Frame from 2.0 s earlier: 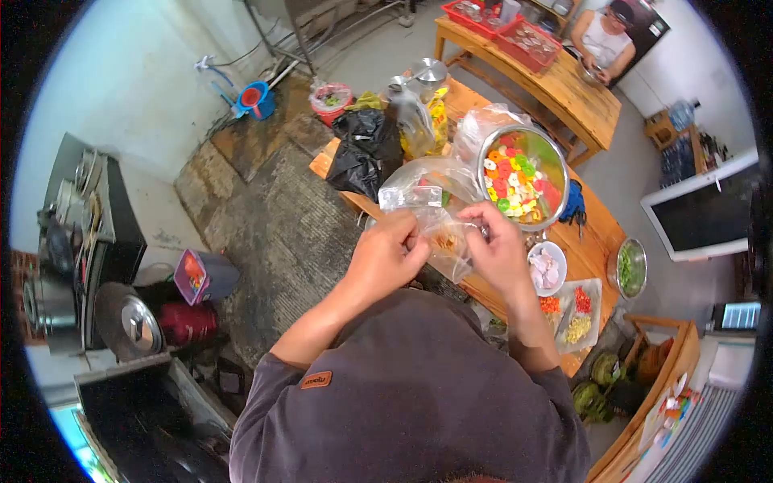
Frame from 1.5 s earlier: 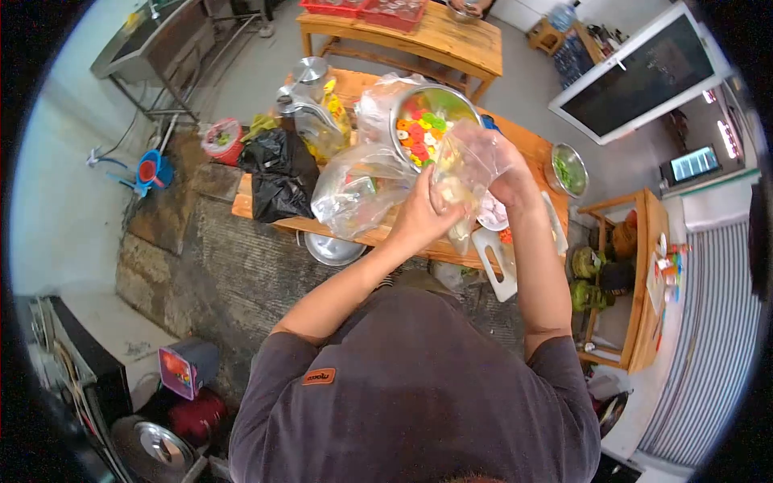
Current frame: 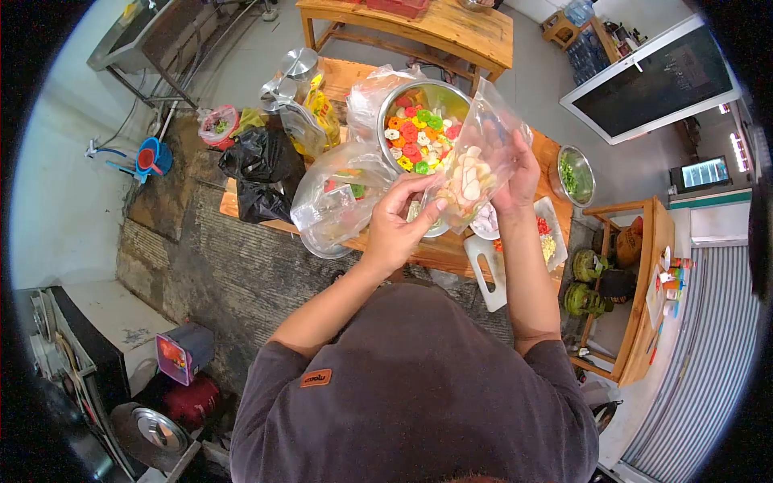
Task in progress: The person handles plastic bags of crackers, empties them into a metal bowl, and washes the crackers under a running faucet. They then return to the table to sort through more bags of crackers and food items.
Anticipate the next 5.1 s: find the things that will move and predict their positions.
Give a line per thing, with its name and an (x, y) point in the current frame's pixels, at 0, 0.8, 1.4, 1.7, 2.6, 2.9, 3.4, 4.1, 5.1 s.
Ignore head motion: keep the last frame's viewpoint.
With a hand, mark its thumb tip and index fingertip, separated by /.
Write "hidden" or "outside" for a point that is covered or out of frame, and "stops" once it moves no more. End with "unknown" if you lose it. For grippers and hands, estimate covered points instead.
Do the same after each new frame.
clear bag of pale round crackers: (476, 163) (485, 157) (444, 136) (457, 129) (450, 146) (456, 138) (412, 125) (398, 97) (394, 104)
left hand: (443, 206)/(439, 178) (438, 158)/(424, 130) (349, 86)/(359, 80) (356, 72)/(373, 62) (387, 68)/(394, 69) (414, 98)/(412, 67) (360, 63)/(364, 63) (349, 104)/(314, 60) (337, 119)/(311, 70)
right hand: (518, 135)/(491, 116) (562, 154)/(545, 122) (538, 144)/(516, 108) (541, 149)/(525, 111) (522, 166)/(490, 126) (513, 156)/(493, 127) (471, 135)/(456, 102) (464, 111)/(447, 82) (446, 123)/(436, 91)

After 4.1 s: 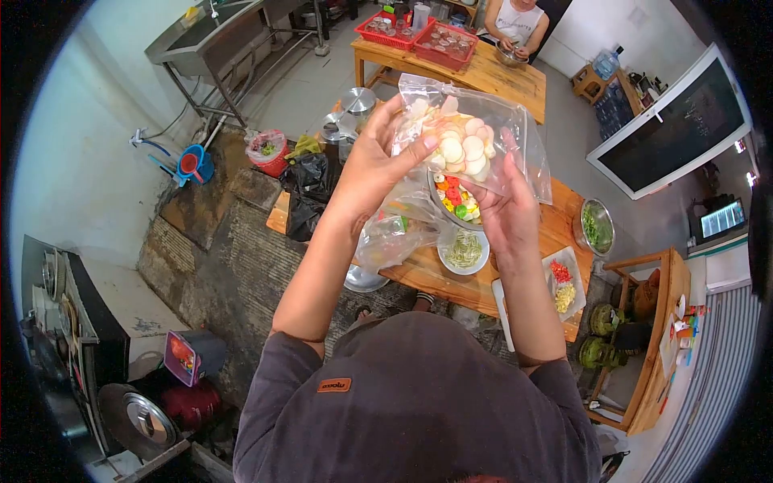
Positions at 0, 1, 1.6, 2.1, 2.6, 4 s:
clear bag of pale round crackers: (466, 140) (462, 147) (459, 147) (444, 150) (406, 217) (312, 271)
left hand: (437, 139)/(403, 101) (424, 149)/(399, 109) (420, 148)/(399, 108) unknown
right hand: (512, 155)/(499, 133) (499, 164)/(490, 140) (495, 160)/(476, 143) (497, 167)/(477, 149) (441, 233)/(436, 214) (286, 312)/(277, 289)

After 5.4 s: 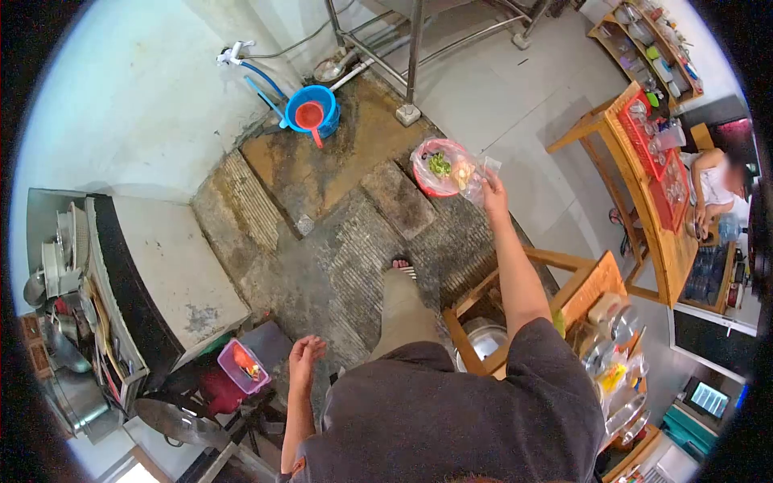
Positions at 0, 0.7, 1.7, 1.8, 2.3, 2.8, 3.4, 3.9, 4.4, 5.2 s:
clear bag of pale round crackers: (471, 176) (442, 167) stops
large clear plastic bag: (552, 447) (552, 447) (552, 447) (552, 447) (552, 447) (563, 446) (565, 452) (570, 447) (575, 455) (582, 473)
clear bag of colorful flower-shaped crackers: (561, 433) (561, 433) (561, 433) (561, 433) (561, 433) (561, 433) (561, 433) (551, 445) (558, 454) (567, 472)
left hand: (310, 341)/(314, 337) (316, 330)/(317, 328) outside outside outside (559, 465)/(568, 461) (576, 465)/(576, 455) (561, 477)/(568, 466) (554, 475)/(565, 465) outside/(565, 482)
right hand: (482, 178)/(483, 166) (444, 253)/(449, 248) (442, 481)/(446, 471) outside/(455, 480) outside outside (563, 478)/(565, 470) (567, 463)/(569, 450) (579, 472)/(580, 459) (589, 478)/(587, 471)

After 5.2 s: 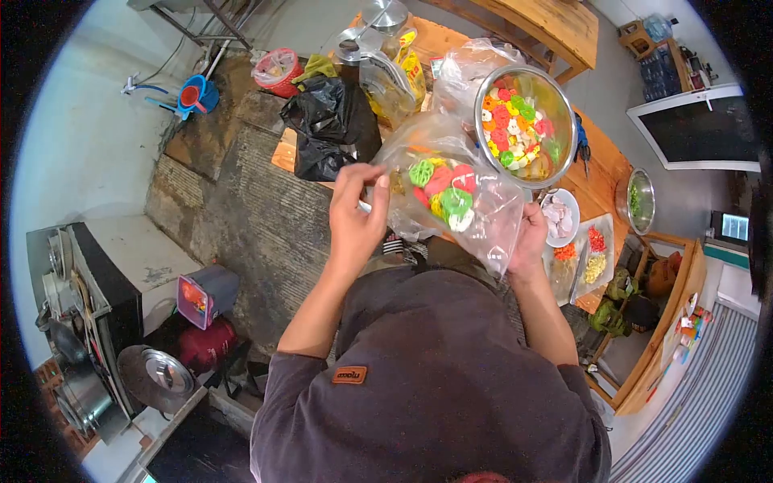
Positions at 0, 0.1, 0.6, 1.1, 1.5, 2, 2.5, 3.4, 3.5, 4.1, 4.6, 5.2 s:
large clear plastic bag: (423, 147) (423, 147) (423, 147) (423, 147) (420, 171) (425, 172) (421, 166) (426, 163) (428, 163) (429, 163) (425, 164) (436, 214)
clear bag of colorful flower-shaped crackers: (459, 205) (462, 218) (470, 226) (469, 222) (501, 224) (438, 164) (416, 145) stops
clear bag of colorful stick-shaped crackers: hidden (423, 164) (423, 164) (423, 164) (423, 164) hidden hidden (419, 157) (420, 156) (441, 161) (448, 155) (424, 170)
left hand: (385, 182)/(382, 167) (397, 184)/(402, 173) (423, 192)/(434, 177) (397, 194)/(397, 166) (373, 192)/(366, 189) (371, 169)/(368, 171) (367, 155)/(366, 156) (394, 164)/(379, 160) (394, 166)/(381, 160) (384, 170)/(379, 159) (376, 174)/(368, 164) (411, 190)/(412, 169)
right hand: (526, 205)/(498, 184) (536, 211)/(507, 190) (568, 210)/(533, 186) (562, 203)/(537, 185) (564, 211)/(550, 203) (489, 157)/(481, 154) (430, 189)/(429, 164) (427, 186)/(444, 173) (423, 186)/(436, 178) (476, 158)/(449, 160) (481, 159)/(456, 155) (488, 178)/(471, 187)

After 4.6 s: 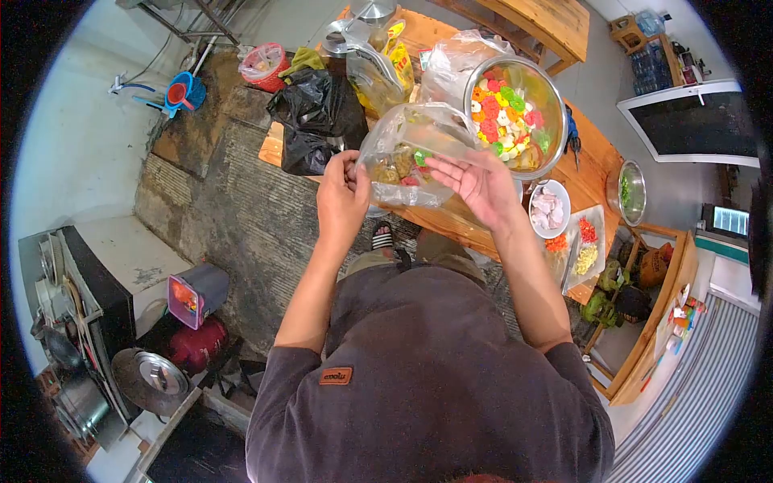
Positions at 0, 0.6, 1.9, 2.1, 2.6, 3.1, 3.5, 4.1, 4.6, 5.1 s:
large clear plastic bag: (414, 155) (426, 205) (426, 205) (426, 205) (406, 159) (402, 175) (406, 172) (409, 158) (403, 160) (414, 167)
clear bag of colorful stick-shaped crackers: (437, 145) (413, 159) (403, 136) (409, 137) (509, 143) (409, 139) (418, 140) (426, 146) (422, 168) (426, 182)
left hand: (364, 166)/(356, 156) (400, 181)/(400, 160) (376, 144)/(381, 139) (381, 149)/(388, 145) (412, 212)/(397, 225) (399, 211)/(409, 215) (396, 209)/(407, 218) (383, 202)/(403, 201) (382, 196)/(399, 205) (373, 207)/(386, 217)
right hand: (471, 149)/(446, 145) (479, 167)/(461, 177) (461, 174)/(452, 151) (453, 182)/(447, 157) (492, 196)/(497, 167) (419, 173)/(425, 146) (397, 183)/(405, 166) (423, 180)/(415, 143) (439, 197)/(432, 163) (518, 160)/(507, 158)

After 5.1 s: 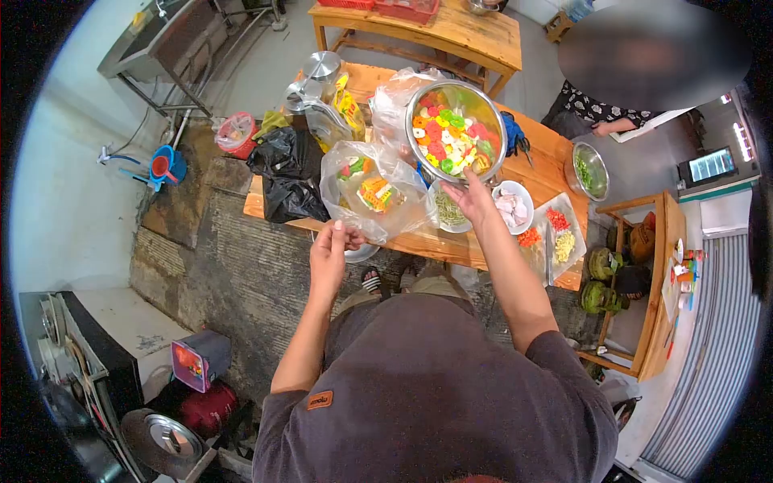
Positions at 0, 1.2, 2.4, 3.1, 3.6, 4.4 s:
metal bowl of colorful crackers: (455, 130) (395, 168) (121, 257) (140, 136) (173, 67) outside
left hand: (339, 222)/(353, 231) (311, 319)/(326, 312) (129, 292)/(131, 287) (130, 163)/(134, 161) (154, 90)/(159, 90) outside
right hand: (464, 166)/(456, 170) (449, 243)/(446, 211) (134, 243)/(145, 244) (179, 146)/(180, 160) (220, 72)/(221, 81) outside

